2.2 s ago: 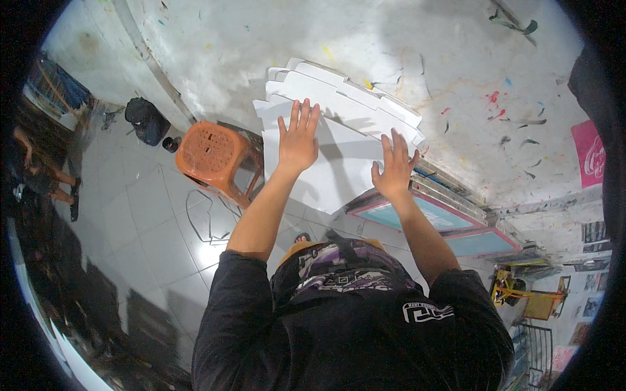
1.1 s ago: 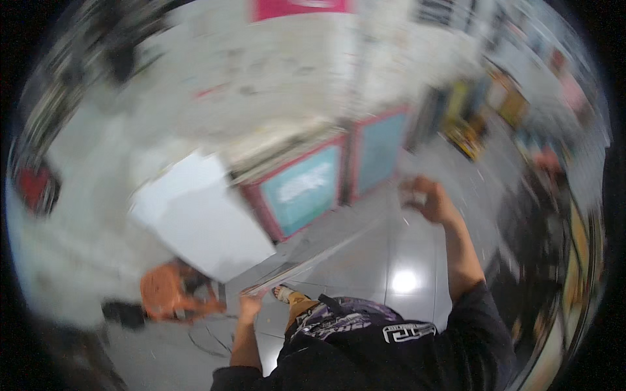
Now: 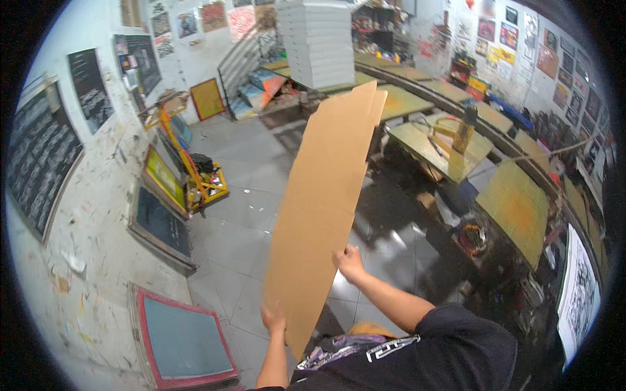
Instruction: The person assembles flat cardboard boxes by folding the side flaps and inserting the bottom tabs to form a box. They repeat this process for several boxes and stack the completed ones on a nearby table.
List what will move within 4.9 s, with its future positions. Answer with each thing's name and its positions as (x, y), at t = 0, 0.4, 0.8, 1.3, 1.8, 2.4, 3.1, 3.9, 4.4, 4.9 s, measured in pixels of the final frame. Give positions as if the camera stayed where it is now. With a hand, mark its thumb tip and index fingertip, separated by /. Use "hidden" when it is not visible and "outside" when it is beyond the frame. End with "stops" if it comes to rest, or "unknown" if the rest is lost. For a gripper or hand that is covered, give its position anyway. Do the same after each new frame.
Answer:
white and brown cardboard box blank: (318, 205) (333, 162) (344, 123) (355, 114) (358, 116) (347, 119) (341, 124) stops
left hand: (282, 303)/(268, 301) (266, 253)/(277, 251) (299, 159)/(307, 161) (316, 150)/(319, 155) (307, 147)/(314, 153) (312, 129)/(320, 120) (303, 138)/(314, 127) (310, 133)/(318, 124) (322, 151)/(334, 143) (323, 150)/(334, 145)
right hand: (333, 250)/(331, 252) (360, 172)/(359, 169) (382, 129)/(382, 129) (351, 151)/(355, 154) (338, 157)/(345, 160) (333, 164)/(340, 168) (332, 172)/(339, 178) (335, 168)/(341, 172) (333, 166)/(340, 171) (333, 164)/(339, 169)

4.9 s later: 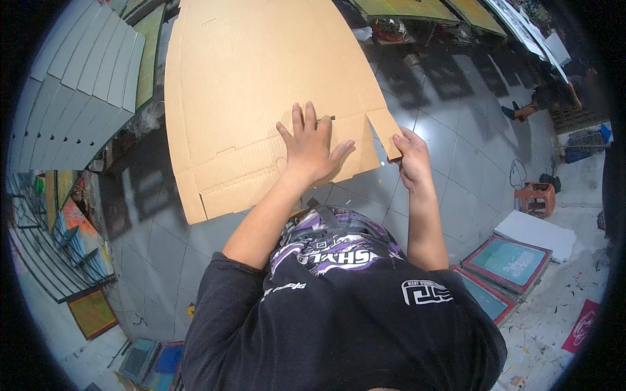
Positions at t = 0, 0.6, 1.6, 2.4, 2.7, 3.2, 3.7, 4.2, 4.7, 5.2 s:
white and brown cardboard box blank: (266, 83) (266, 85) (277, 81) (265, 60) (256, 61) (245, 67) (244, 87) (244, 76) (255, 54) (251, 77)
left hand: (347, 144)/(324, 120) (337, 143)/(314, 121) (304, 187)/(310, 156) (309, 178)/(304, 145) (269, 179)/(260, 152) (203, 200)/(187, 184) (185, 208)/(187, 183) (185, 202)/(176, 192) (165, 176)/(170, 175) (220, 233)/(184, 200)
right hand: (394, 135)/(391, 128) (396, 130)/(390, 124) (343, 124)/(339, 119) (350, 153)/(352, 136) (367, 148)/(375, 132) (377, 149)/(395, 125) (386, 147)/(378, 123) (424, 124)/(421, 99) (437, 80)/(419, 87) (408, 152)/(404, 123)

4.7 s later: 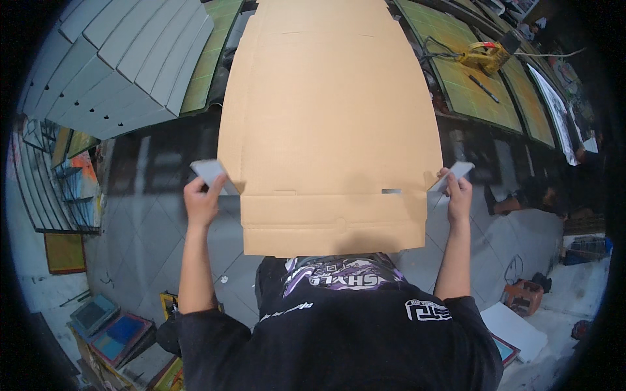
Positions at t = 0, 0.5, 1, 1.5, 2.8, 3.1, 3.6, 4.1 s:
white and brown cardboard box blank: (330, 112) (320, 129) (313, 124) (318, 124) (320, 131) (321, 129) (318, 113) (318, 94)
left hand: (221, 177)/(222, 177) (248, 240)/(228, 202) (246, 211)/(255, 186) (266, 220)/(278, 193) (265, 216)/(276, 193) (260, 216)/(276, 195) (262, 186)/(269, 179) (275, 159)/(276, 159)
right hand: (454, 173)/(439, 174) (415, 224)/(419, 200) (374, 219)/(362, 193) (341, 234)/(341, 194) (393, 214)/(371, 195) (397, 212)/(375, 195) (399, 181)/(383, 175) (386, 155)/(379, 149)

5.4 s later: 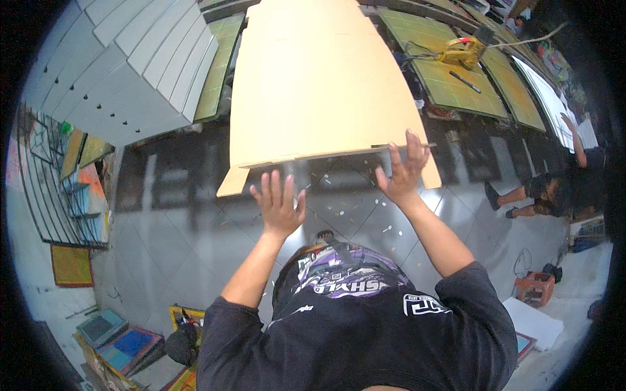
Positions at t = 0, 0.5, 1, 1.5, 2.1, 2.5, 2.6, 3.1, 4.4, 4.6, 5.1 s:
white and brown cardboard box blank: (318, 78) (329, 67) (312, 87) (297, 101) (311, 97) (322, 97) (324, 90) (317, 72) (339, 99) (336, 100) (320, 104)
left hand: (298, 193)/(280, 172) (290, 149)/(288, 108) (293, 160)/(294, 128) (235, 195)/(222, 186) (223, 156)/(229, 152) (264, 154)/(261, 153) (266, 157)/(262, 157) (265, 167)/(260, 168) (261, 177)/(263, 170) (264, 177)/(262, 169) (253, 150)/(260, 168)
right hand: (380, 164)/(389, 140) (375, 148)/(372, 107) (383, 152)/(372, 118) (389, 157)/(386, 132) (399, 161)/(397, 154) (393, 163)/(392, 158) (392, 162)/(391, 158) (391, 174)/(391, 162) (422, 163)/(417, 147) (419, 161)/(416, 139) (436, 145)/(431, 145)

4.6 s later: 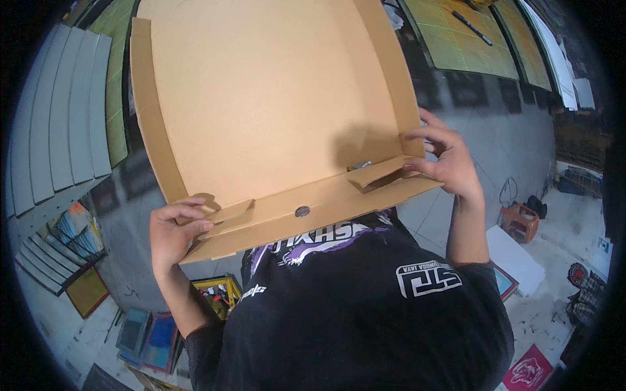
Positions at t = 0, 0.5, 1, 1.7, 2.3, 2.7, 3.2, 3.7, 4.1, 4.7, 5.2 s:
white and brown cardboard box blank: (274, 88) (250, 101) (237, 94) (234, 89) (257, 102) (256, 104) (250, 104) (237, 99) (242, 96) (237, 98) (237, 100)
left hand: (209, 228)/(204, 219) (181, 219)/(200, 225) (172, 219)/(151, 193) (183, 206)/(145, 203) (188, 185)/(191, 173) (218, 186)/(214, 175) (89, 202)/(93, 195) (206, 196)/(217, 178) (215, 198)/(221, 176) (205, 204)/(214, 183) (205, 211)/(213, 189)
right hand: (409, 172)/(407, 135) (435, 146)/(426, 134) (421, 129)/(419, 106) (397, 138)/(439, 108) (407, 137)/(410, 117) (406, 143)/(402, 123) (398, 139)/(398, 130) (398, 133)/(400, 123) (401, 134)/(403, 121) (400, 142)/(402, 123) (399, 139)/(402, 128)

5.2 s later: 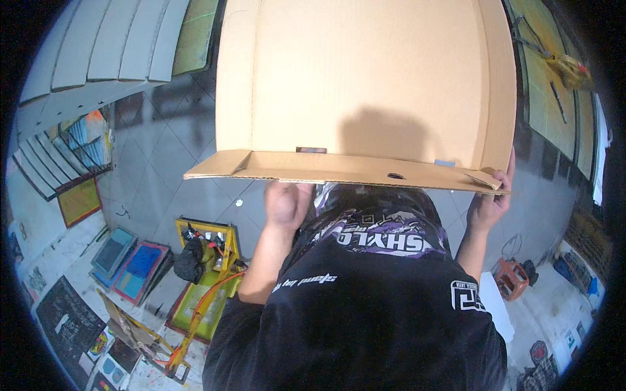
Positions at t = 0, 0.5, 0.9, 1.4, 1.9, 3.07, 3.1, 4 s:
white and brown cardboard box blank: (368, 68) (378, 60) (382, 63) (385, 59) (385, 66) (396, 23) (397, 26) (378, 20)
left hand: (277, 169)/(293, 147) (233, 160)/(237, 131) (259, 146)/(226, 124) (288, 151)/(272, 120) (291, 151)/(306, 133) (253, 98)/(243, 66) (261, 104)/(250, 69) outside
right hand: (490, 180)/(493, 171) (485, 178)/(502, 154) (488, 170)/(519, 158) (458, 169)/(485, 152) (464, 173)/(465, 155) (490, 143)/(511, 115) (488, 143)/(509, 115) (478, 8)/outside

